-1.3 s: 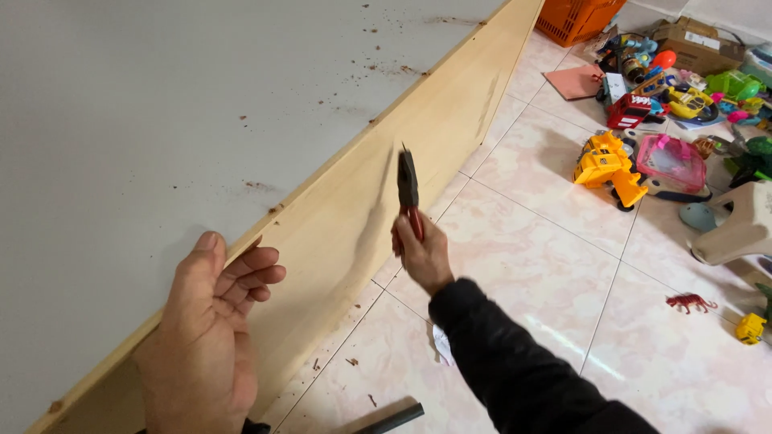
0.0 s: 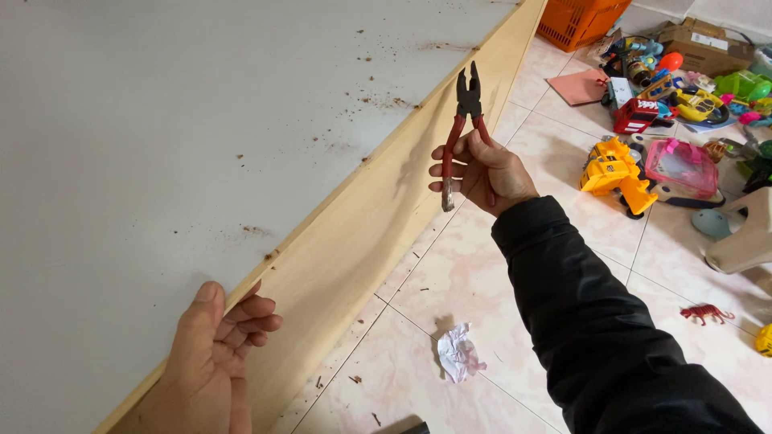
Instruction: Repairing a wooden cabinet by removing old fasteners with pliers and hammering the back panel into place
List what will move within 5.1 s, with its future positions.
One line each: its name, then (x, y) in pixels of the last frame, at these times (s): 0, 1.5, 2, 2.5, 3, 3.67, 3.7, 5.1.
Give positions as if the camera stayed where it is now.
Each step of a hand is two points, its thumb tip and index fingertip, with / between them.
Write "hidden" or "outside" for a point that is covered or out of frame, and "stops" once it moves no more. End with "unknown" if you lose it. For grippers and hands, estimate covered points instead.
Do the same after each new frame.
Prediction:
red-handled pliers: (469, 108) (395, 235) (439, 395) (722, 290) (718, 252) (565, 121) (555, 121) (476, 154)
gray cabinet panel with wooden edge: (181, 151) (152, 165) (97, 79) (56, 22) (171, 76) (293, 48) (296, 43) (339, 55)
left hand: (203, 296)/(254, 290) (241, 272)/(285, 274) (112, 322)/(150, 327) outside/(42, 355) (3, 404)/(48, 417) outside outside/(48, 422) (493, 38)/(487, 58)
right hand: (477, 133)/(466, 150) (392, 258)/(378, 276) outside outside outside/(741, 246) (612, 128)/(586, 146) (605, 125)/(576, 143) (491, 174)/(494, 175)

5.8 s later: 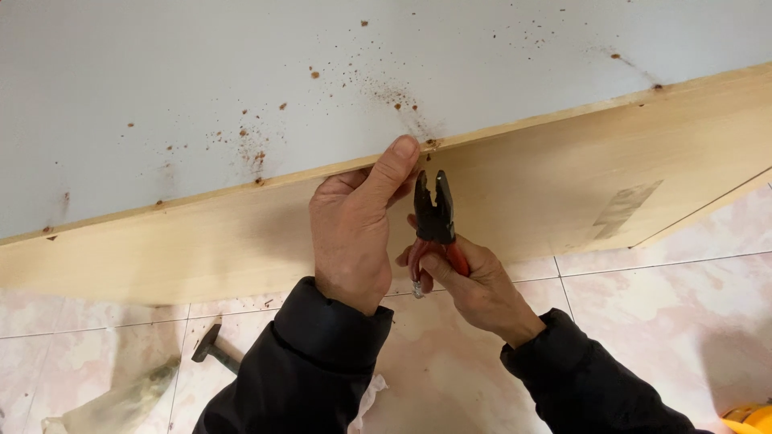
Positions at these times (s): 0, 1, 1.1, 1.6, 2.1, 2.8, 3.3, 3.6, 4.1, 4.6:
red-handled pliers: (434, 228) (447, 224) (448, 220) (451, 208) (452, 210) (428, 254) (433, 340) (453, 330) (590, 172) (591, 168)
gray cabinet panel with wooden edge: (326, 78) (332, 78) (330, 76) (333, 78) (338, 79) (325, 83) (341, 83) (355, 63) (379, 57) (385, 60)
small rusty nail: (428, 157) (428, 157) (428, 157) (440, 149) (445, 151) (400, 213) (398, 311) hidden hidden hidden
small rusty nail: (641, 105) (641, 105) (641, 105) (641, 105) (641, 105) (641, 105) (641, 105) (641, 105) (641, 105) (625, 92)
left hand: (400, 153)/(408, 160) (404, 147)/(413, 155) (405, 146)/(415, 155) (404, 148)/(420, 161) (411, 148)/(425, 163) (399, 142)/(415, 158) (404, 125)/(423, 138) (486, 136)/(495, 151) (530, 99)/(534, 111) (532, 102)/(540, 114)
right hand: (428, 260)/(408, 227) (439, 255)/(426, 241) (440, 252)/(427, 233) (448, 247)/(439, 222) (448, 247)/(436, 232) (431, 277)/(431, 272) (440, 357)/(437, 369) (465, 358)/(460, 362) (578, 226)/(573, 233) (565, 204)/(559, 198)

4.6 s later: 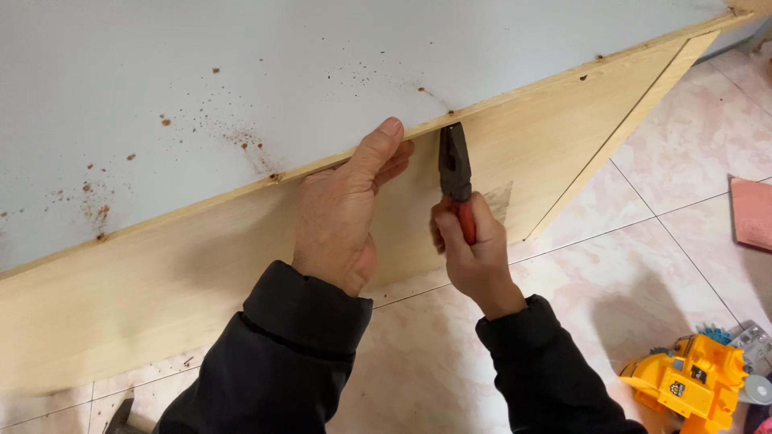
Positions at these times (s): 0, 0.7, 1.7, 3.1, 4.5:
red-handled pliers: (456, 184) (438, 303) (554, 138) (457, 323) (697, 94)
gray cabinet panel with wooden edge: (253, 90) (288, 70) (316, 35) (350, 14) outside
small rusty nail: (451, 125) (429, 258) (446, 339) stops
small rusty nail: (584, 77) (584, 77) (599, 60) (461, 342) (461, 342)
left hand: (387, 133)/(400, 142) (396, 124)/(411, 135) (519, 66)/(509, 81) (512, 62)/(516, 70) (529, 61)/(532, 73)
right hand: (441, 218)/(435, 214) (436, 330)/(428, 335) (551, 186)/(536, 202) (470, 354)/(470, 365) (691, 132)/(651, 135)

